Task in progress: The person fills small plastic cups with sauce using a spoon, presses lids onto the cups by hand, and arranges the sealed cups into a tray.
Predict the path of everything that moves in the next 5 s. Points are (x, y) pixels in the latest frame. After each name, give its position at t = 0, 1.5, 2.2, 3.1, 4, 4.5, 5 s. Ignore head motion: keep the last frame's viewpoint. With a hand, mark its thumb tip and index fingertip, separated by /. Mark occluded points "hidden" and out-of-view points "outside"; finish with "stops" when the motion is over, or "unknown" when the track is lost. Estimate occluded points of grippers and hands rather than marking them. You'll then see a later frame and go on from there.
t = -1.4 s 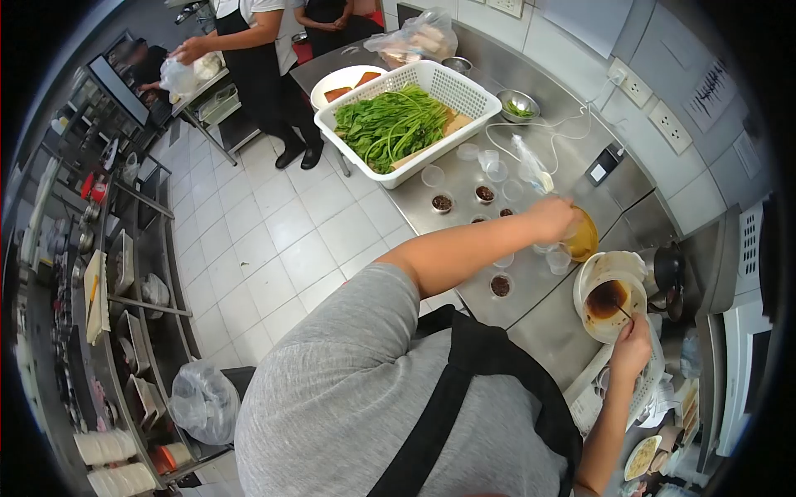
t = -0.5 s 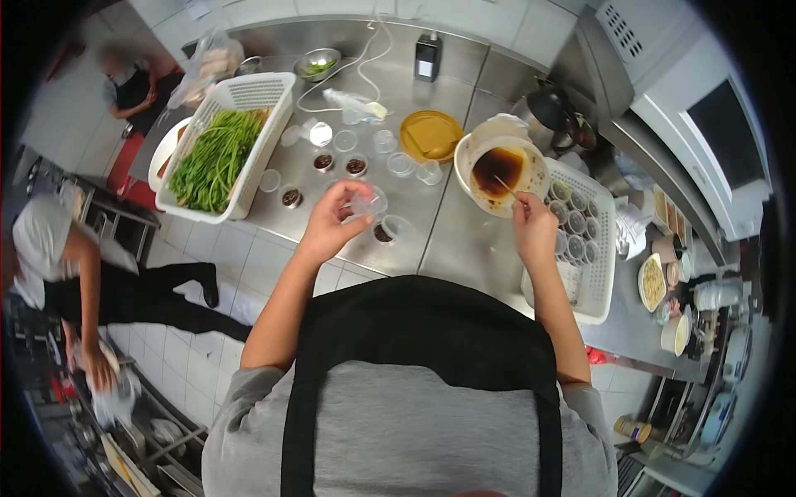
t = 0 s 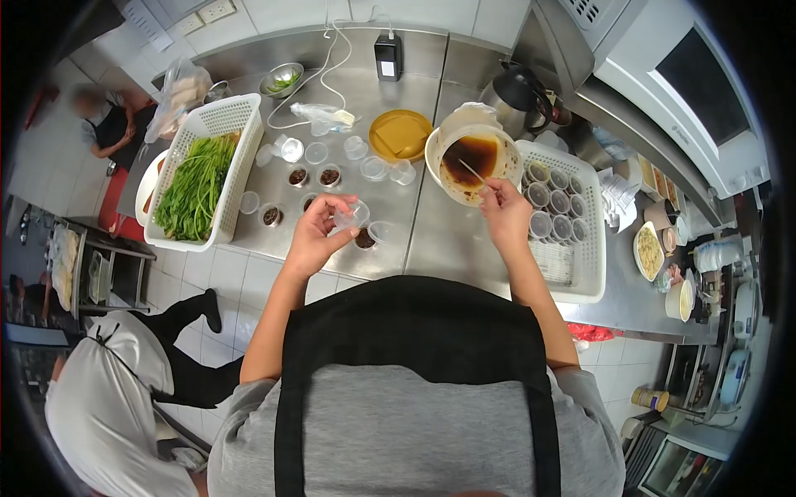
metal spoon: (471, 170) (476, 159) (516, 177) (508, 185) (490, 174) (460, 181) (454, 170)
small clear plastic cup with hinged lid: (351, 216) (360, 212) (457, 183) (471, 181) (406, 211) (392, 212) (388, 216)
left hand: (356, 233)/(347, 213) (370, 236)/(360, 200) (461, 201)/(449, 146) (473, 204)/(457, 144) (411, 232)/(382, 171) (397, 232)/(366, 172) (393, 236)/(363, 177)
right hand: (485, 190)/(487, 183) (495, 178)/(492, 170) (572, 203)/(565, 195) (573, 226)/(560, 209) (503, 190)/(504, 182) (464, 199)/(468, 194) (458, 192)/(461, 186)

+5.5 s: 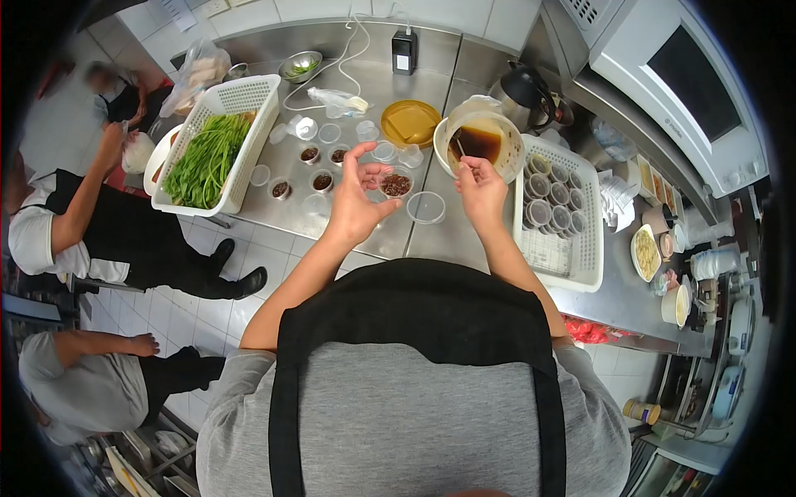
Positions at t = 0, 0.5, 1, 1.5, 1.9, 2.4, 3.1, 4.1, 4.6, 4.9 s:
metal spoon: (460, 148) (476, 141) (520, 160) (520, 147) (503, 142) (534, 139) (486, 174) (472, 178) stops
small clear plastic cup with hinged lid: (396, 185) (407, 183) (468, 166) (483, 156) (475, 158) (448, 172) hidden (362, 173) stops
left hand: (399, 204)/(372, 147) (409, 201)/(385, 144) (469, 183)/(460, 125) (482, 172)/(474, 112) (475, 175)/(459, 115) (452, 186)/(437, 134) (363, 181)/(359, 144) (314, 358)/(296, 337) (288, 410)/(280, 394) (293, 425)/(288, 409)
right hand: (461, 165)/(461, 161) (494, 156)/(491, 149) (571, 176)/(563, 172) (572, 143)/(561, 132) (558, 173)/(539, 146) (592, 160)/(580, 144) (498, 191)/(498, 177) (460, 317)/(446, 292) (337, 326)/(329, 296) (372, 377)/(372, 360)

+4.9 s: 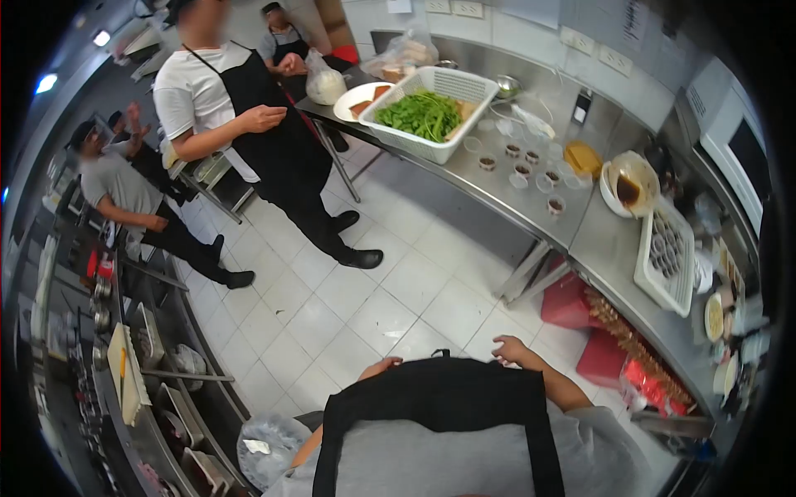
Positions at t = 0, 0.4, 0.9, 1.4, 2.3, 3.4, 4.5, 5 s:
left hand: (400, 373)/(399, 357) (412, 361)/(412, 337) (441, 331)/(449, 306) (499, 274)/(499, 259) (546, 201)/(531, 181) (560, 213)/(550, 196) (559, 219)/(557, 207) (562, 225)/(564, 198)
right hand: (492, 355)/(493, 343) (519, 385)/(523, 379) (531, 341)/(529, 325) (596, 264)/(596, 254) (595, 255)/(597, 241) (564, 212)/(562, 208) (566, 211)/(566, 210) (571, 211)/(570, 207)

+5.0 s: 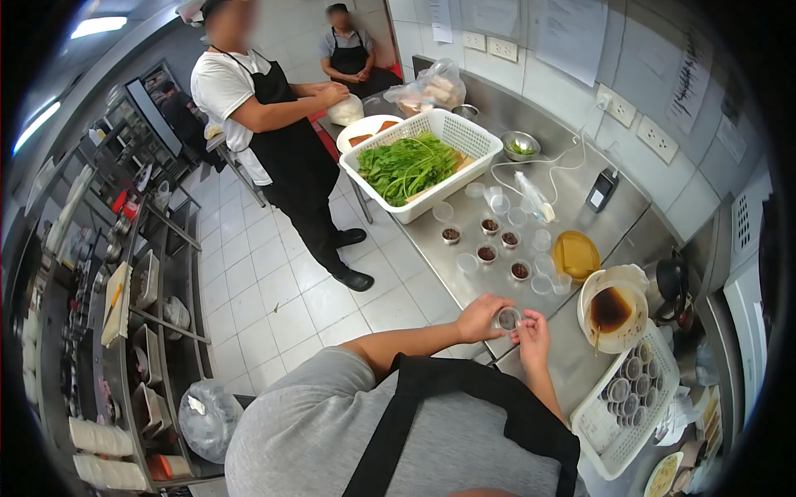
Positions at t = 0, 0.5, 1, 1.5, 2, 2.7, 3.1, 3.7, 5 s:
left hand: (499, 333)/(513, 303) (504, 333)/(514, 307) (505, 325)/(508, 309) (504, 319)/(504, 312) (505, 326)/(507, 313) (503, 301)/(496, 282) (491, 300)/(485, 279) (492, 304)/(488, 283) (397, 347)/(396, 347)
right hand: (519, 319)/(522, 313) (514, 318)/(518, 314) (516, 318)/(520, 314) (513, 320)/(519, 316) (512, 318)/(518, 316) (512, 318)/(520, 317) (513, 317)/(521, 317) (513, 318)/(521, 317) (528, 346)/(531, 340)

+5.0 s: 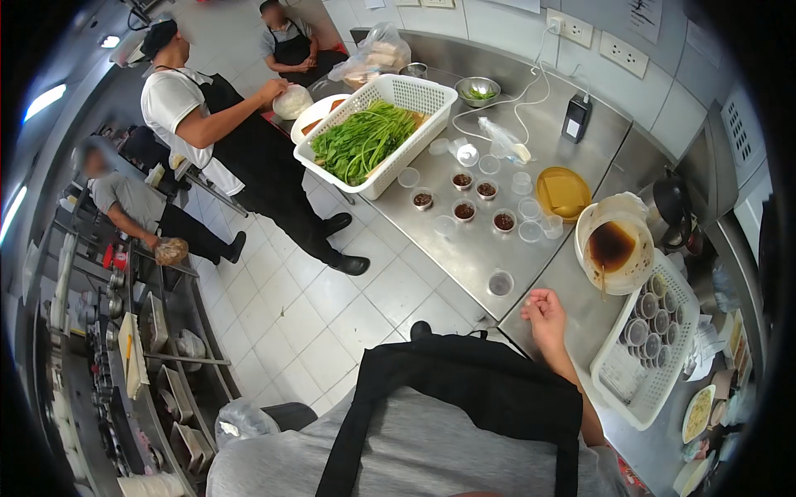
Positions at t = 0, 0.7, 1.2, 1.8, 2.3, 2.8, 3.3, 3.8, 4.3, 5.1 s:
small clear plastic cup with hinged lid: (504, 221) (504, 221) (504, 221) (501, 237) (502, 242) stops
small clear plastic cup with hinged lid: (464, 211) (464, 211) (464, 211) (464, 211) (464, 211) (464, 211) (464, 211) (463, 213) (466, 219) (468, 229)
left hand: (397, 327)/(396, 327) (380, 363)/(379, 359) (477, 264)/(487, 218) (501, 258)/(500, 224) (499, 239)/(499, 233) (496, 243)/(488, 232) (457, 258)/(454, 236) (432, 229)/(431, 221) (452, 222)/(450, 213) (461, 226)/(461, 221)
right hand: (529, 301)/(531, 294) (528, 302)/(530, 296) (536, 263)/(533, 251) (511, 248)/(509, 240) (509, 242)/(513, 238) (504, 245)/(509, 235) (509, 231)/(513, 216) (461, 224)/(455, 201) (459, 227)/(464, 207) (468, 221)/(469, 214)

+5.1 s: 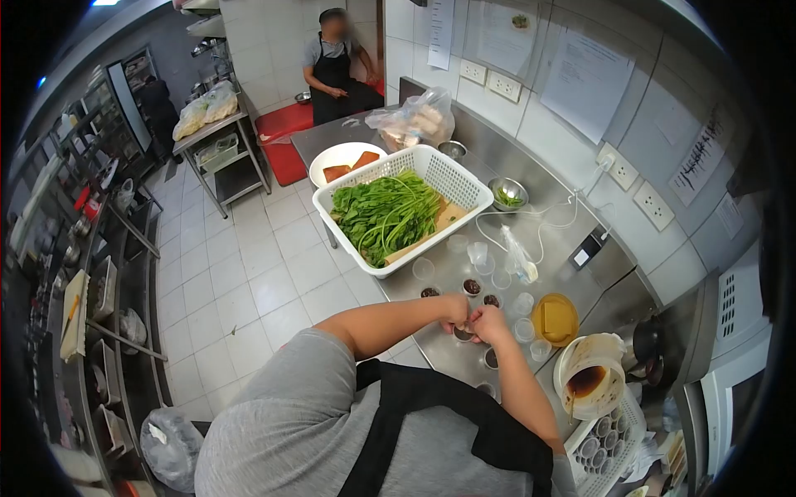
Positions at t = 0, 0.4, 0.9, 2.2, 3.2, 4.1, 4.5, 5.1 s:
left hand: (459, 330)/(460, 325) (462, 330)/(459, 321) (456, 333)/(463, 319) (413, 280)/(412, 278) (427, 306)/(425, 298) (427, 318)/(429, 286) (431, 318)/(445, 300) (463, 348)/(484, 336)
right hand: (469, 328)/(471, 322) (472, 328)/(472, 324) (465, 331)/(470, 320) (424, 305)/(442, 275) (434, 313)/(438, 308) (444, 312)/(455, 298) (459, 383)/(468, 375) outside

